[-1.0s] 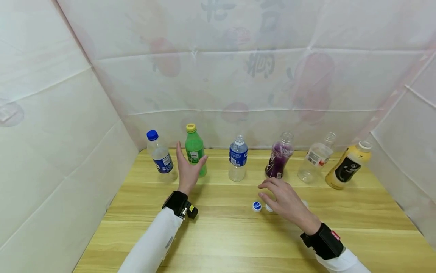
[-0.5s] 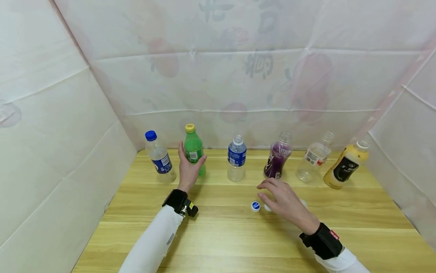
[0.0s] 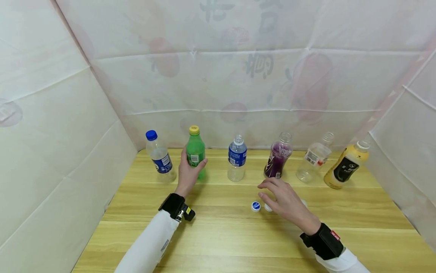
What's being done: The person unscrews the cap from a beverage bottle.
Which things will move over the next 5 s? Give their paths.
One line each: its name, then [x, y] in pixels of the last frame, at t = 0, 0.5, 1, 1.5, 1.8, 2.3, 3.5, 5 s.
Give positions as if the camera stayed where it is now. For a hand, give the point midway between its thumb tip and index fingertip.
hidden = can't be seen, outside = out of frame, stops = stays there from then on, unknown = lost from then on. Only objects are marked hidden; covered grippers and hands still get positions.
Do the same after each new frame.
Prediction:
green plastic bottle: [196, 152] [206, 161] [220, 172] [229, 183] [231, 186] [231, 188] stops
yellow bottle cap: [194, 130] [218, 144] [241, 158] [256, 172] [259, 175] [260, 175] [263, 175] [258, 172]
left hand: [193, 152] [204, 163] [217, 173] [227, 184] [229, 187] [230, 187] [238, 195] [237, 193]
right hand: [257, 193] [257, 186] [258, 174] [257, 168] [255, 171] stops

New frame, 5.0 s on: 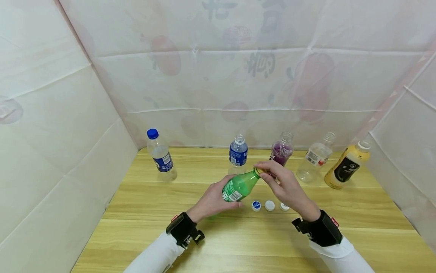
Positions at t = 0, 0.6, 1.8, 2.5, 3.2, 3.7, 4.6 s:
right hand: [256, 172] [261, 164] [258, 172] [258, 173] [260, 165] [257, 173] [256, 173]

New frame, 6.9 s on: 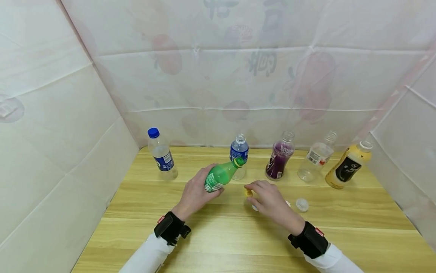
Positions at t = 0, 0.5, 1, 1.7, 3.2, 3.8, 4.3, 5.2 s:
green plastic bottle: [217, 177] [215, 177] [215, 176] [215, 177] [204, 155] stops
yellow bottle cap: [249, 193] [243, 203] [243, 205] stops
left hand: [217, 179] [215, 178] [214, 178] [214, 178] [204, 155] [206, 153] [198, 153] [182, 164]
right hand: [244, 195] [239, 206] [240, 210] [239, 206] [254, 185] stops

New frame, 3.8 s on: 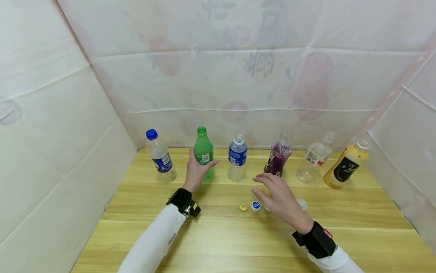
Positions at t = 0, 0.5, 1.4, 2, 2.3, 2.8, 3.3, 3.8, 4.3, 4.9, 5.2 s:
clear bottle with blue label: [161, 157] [161, 157] [161, 157] [161, 157] [161, 157] [161, 157] [160, 156] [163, 158] [176, 166] [205, 181] [219, 185]
solid blue bottle cap: [151, 134] [151, 134] [151, 134] [151, 134] [151, 134] [151, 134] [151, 134] [160, 136] [182, 144] [225, 163] [243, 171]
left hand: [204, 154] [196, 154] [180, 165] [158, 156] [150, 151] [151, 151] [153, 151] [161, 153] [176, 161] [206, 177] [219, 183]

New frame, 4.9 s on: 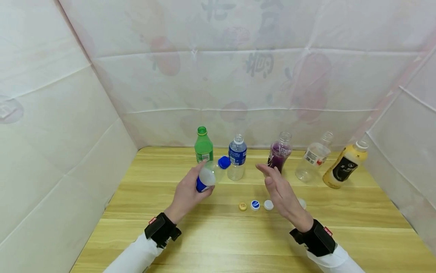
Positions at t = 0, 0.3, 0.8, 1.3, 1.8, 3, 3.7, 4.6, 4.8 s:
clear bottle with blue label: [205, 180] [219, 184] [226, 188] stops
solid blue bottle cap: [224, 162] [242, 170] [252, 178] [255, 177] stops
left hand: [206, 176] [219, 182] [226, 186] [228, 187] stops
right hand: [261, 171] [257, 169] [252, 171] [248, 177] stops

